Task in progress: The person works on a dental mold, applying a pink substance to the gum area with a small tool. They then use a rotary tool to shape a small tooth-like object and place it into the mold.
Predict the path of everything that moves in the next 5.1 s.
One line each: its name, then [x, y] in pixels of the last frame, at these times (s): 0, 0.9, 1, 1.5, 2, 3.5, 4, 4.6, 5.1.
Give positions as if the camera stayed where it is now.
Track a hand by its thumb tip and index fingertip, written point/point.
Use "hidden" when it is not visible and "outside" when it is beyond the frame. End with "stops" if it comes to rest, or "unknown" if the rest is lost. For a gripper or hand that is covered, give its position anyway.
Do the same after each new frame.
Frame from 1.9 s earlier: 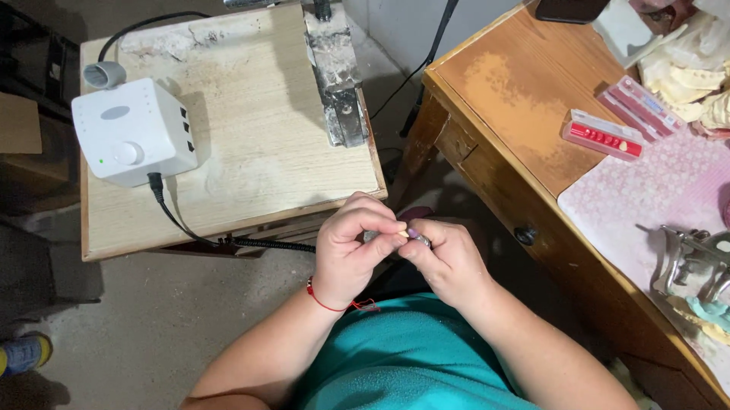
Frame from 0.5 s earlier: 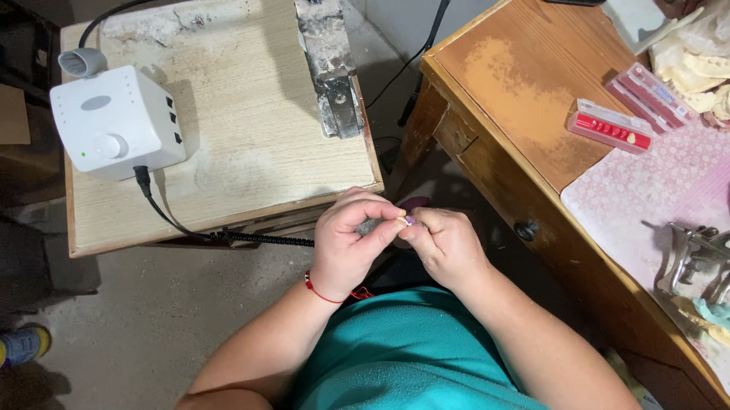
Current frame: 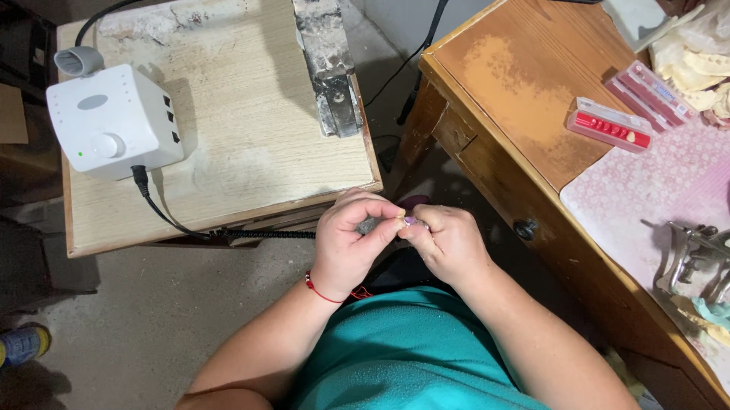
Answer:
small artificial tooth: [403, 221] [406, 224] [406, 224] [408, 227] [409, 231] [405, 238] stops
left hand: [403, 218]/[397, 214] [410, 224]/[404, 219] [409, 225]/[404, 220] [413, 228]/[406, 220] [413, 229]/[409, 222] [409, 234]/[402, 232] stops
right hand: [403, 221]/[419, 237] [403, 228]/[427, 236] [403, 230]/[429, 237] [404, 232]/[426, 237] [404, 227]/[421, 248] [400, 242]/[425, 246] [400, 244]/[426, 241] [400, 245]/[422, 240] [399, 238]/[418, 249]

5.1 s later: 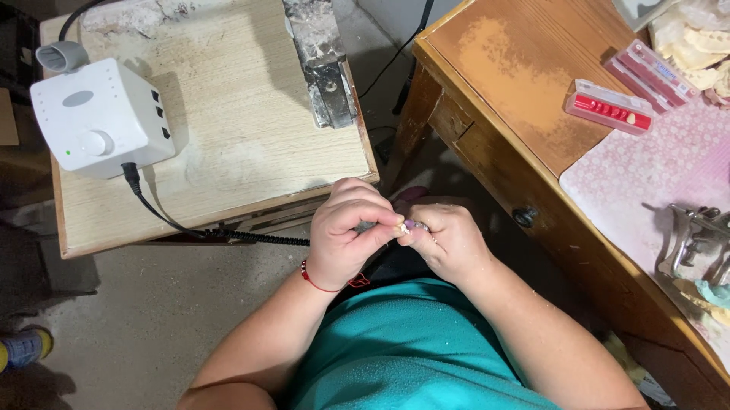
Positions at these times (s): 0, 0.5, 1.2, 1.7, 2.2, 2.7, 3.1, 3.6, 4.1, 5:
rotary handpiece with purple bur: [422, 228] [421, 228] [432, 224] [449, 223] [452, 227] [465, 229] [466, 227] [460, 223] [457, 231] [446, 250]
small artificial tooth: [403, 228] [403, 226] [405, 224] [410, 230] [414, 236] [412, 228] [419, 227] [423, 230] [424, 243] [436, 258]
left hand: [405, 226]/[401, 221] [406, 225]/[399, 220] [407, 219]/[402, 216] [401, 220]/[406, 224] [411, 233]/[412, 230] [415, 230]/[408, 224] [421, 234]/[413, 227] [425, 239]/[420, 229] [429, 250]/[419, 230] [442, 265]/[439, 248]
right hand: [396, 229]/[416, 240] [399, 226]/[416, 239] [404, 225]/[419, 233] [411, 233]/[412, 230] [420, 238]/[419, 238] [417, 225]/[418, 221] [416, 228]/[419, 226] [426, 231]/[424, 223] [426, 245]/[421, 238] [431, 280]/[435, 260]

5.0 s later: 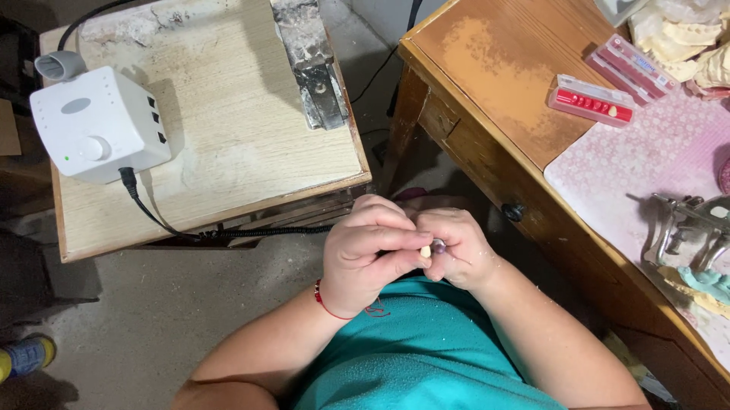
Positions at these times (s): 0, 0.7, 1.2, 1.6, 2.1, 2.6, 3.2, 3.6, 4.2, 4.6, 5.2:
rotary handpiece with purple bur: [438, 245] [439, 244] [439, 242] [441, 241] [442, 241] [467, 224] [459, 223] [466, 226] [446, 243] stops
small artificial tooth: [425, 251] [428, 245] [429, 244] [429, 243] [431, 243] [418, 235] [421, 234] [422, 233] [434, 251] stops
left hand: [432, 257]/[428, 240] [436, 251]/[432, 234] [436, 249]/[433, 236] [437, 249]/[434, 236] [437, 248]/[434, 235] [421, 237]/[425, 225] [421, 226]/[427, 218] [424, 231]/[425, 221] [438, 248]/[440, 240] stops
right hand: [423, 274]/[428, 255] [424, 255]/[421, 253] [430, 257]/[426, 253] [429, 259]/[430, 250] [431, 257]/[430, 249] [431, 229]/[425, 232] [427, 229]/[427, 230] [429, 234]/[427, 238] [435, 259]/[436, 249] [437, 267]/[435, 248] [438, 265]/[435, 249]

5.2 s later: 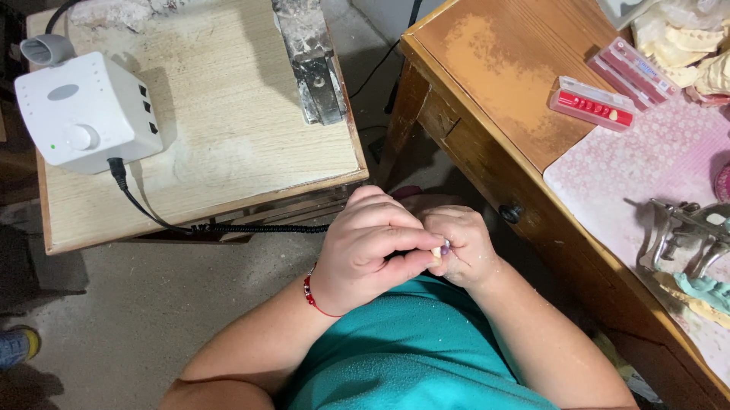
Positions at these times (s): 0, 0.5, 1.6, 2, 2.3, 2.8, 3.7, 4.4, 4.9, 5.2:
rotary handpiece with purple bur: [446, 245] [446, 247] [445, 250] [446, 246] [447, 243] [446, 235] [287, 157] [262, 130] stops
small artificial tooth: [436, 252] [434, 252] [436, 253] [435, 253] [435, 255] [419, 246] hidden [164, 121] hidden hidden
left hand: [441, 248]/[438, 242] [440, 251]/[434, 245] [439, 250]/[437, 246] [437, 249]/[437, 244] [439, 251]/[438, 248] [430, 244]/[420, 239] [169, 145]/[160, 140] [166, 127]/[162, 116] [535, 164]/[481, 171] [676, 167]/[671, 155]
right hand: [437, 267]/[433, 250] [430, 264]/[433, 255] [432, 260]/[430, 257] [435, 261]/[433, 252] [436, 257]/[436, 251] [417, 242]/[437, 244] [274, 165]/[260, 138] [316, 208]/[308, 195] outside outside

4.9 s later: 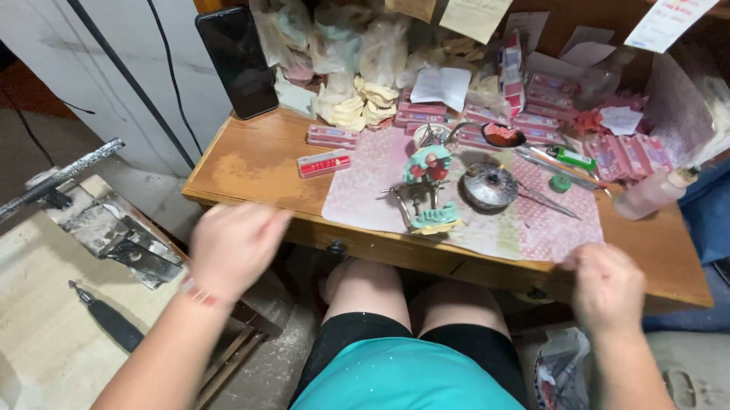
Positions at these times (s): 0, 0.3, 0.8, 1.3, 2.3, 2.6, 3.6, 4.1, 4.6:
teal dental mold on metal articulator: [427, 191] [427, 191] [427, 191] [427, 191] [457, 213] [457, 215] [451, 221] stops
slim metal wax tool: [549, 202] [549, 202] [559, 197] [560, 186] [544, 189] stops
left hand: [287, 213]/[267, 237] [378, 165]/[367, 162] [377, 165]/[386, 158] [398, 174]/[424, 133] [463, 189]/[487, 152] [461, 190]/[484, 157] [458, 190]/[472, 160] [462, 194]/[477, 164] [461, 193]/[476, 164]
right hand: [585, 255]/[567, 270] [562, 219]/[566, 209] [575, 212]/[551, 195] [549, 184]/[545, 176] [555, 191]/[536, 185] stops

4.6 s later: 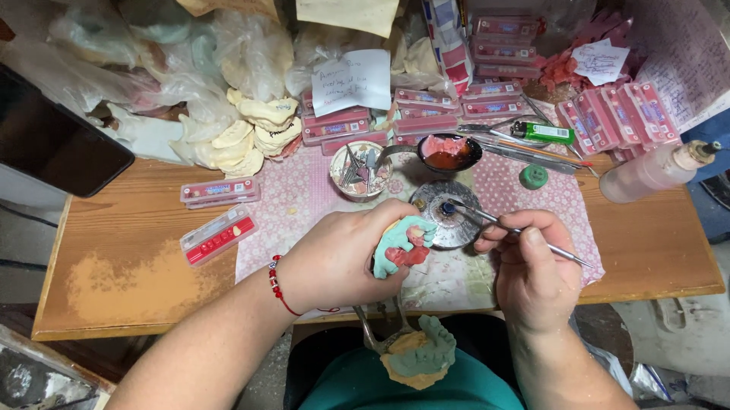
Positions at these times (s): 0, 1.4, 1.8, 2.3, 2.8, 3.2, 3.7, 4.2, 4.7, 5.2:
slim metal wax tool: [518, 232] [512, 307] [507, 310] [505, 319] [492, 323] [480, 325] [478, 326] [480, 323] [487, 322] [455, 283]
left hand: [403, 271]/[416, 217] [406, 279]/[415, 219] [410, 279]/[415, 223] [415, 281]/[414, 222] [413, 283]/[413, 222] [405, 283]/[412, 222] [408, 281]/[412, 222] [405, 285]/[411, 223] [410, 285]/[414, 223] [415, 292]/[423, 237]
right hand: [530, 233]/[506, 221] [490, 293]/[472, 283] [485, 291]/[467, 287] [477, 296]/[458, 291] [468, 299]/[449, 295] [464, 306]/[442, 302] [457, 296]/[442, 307] [463, 309]/[444, 303] [468, 306]/[450, 291] [409, 284]/[423, 268]

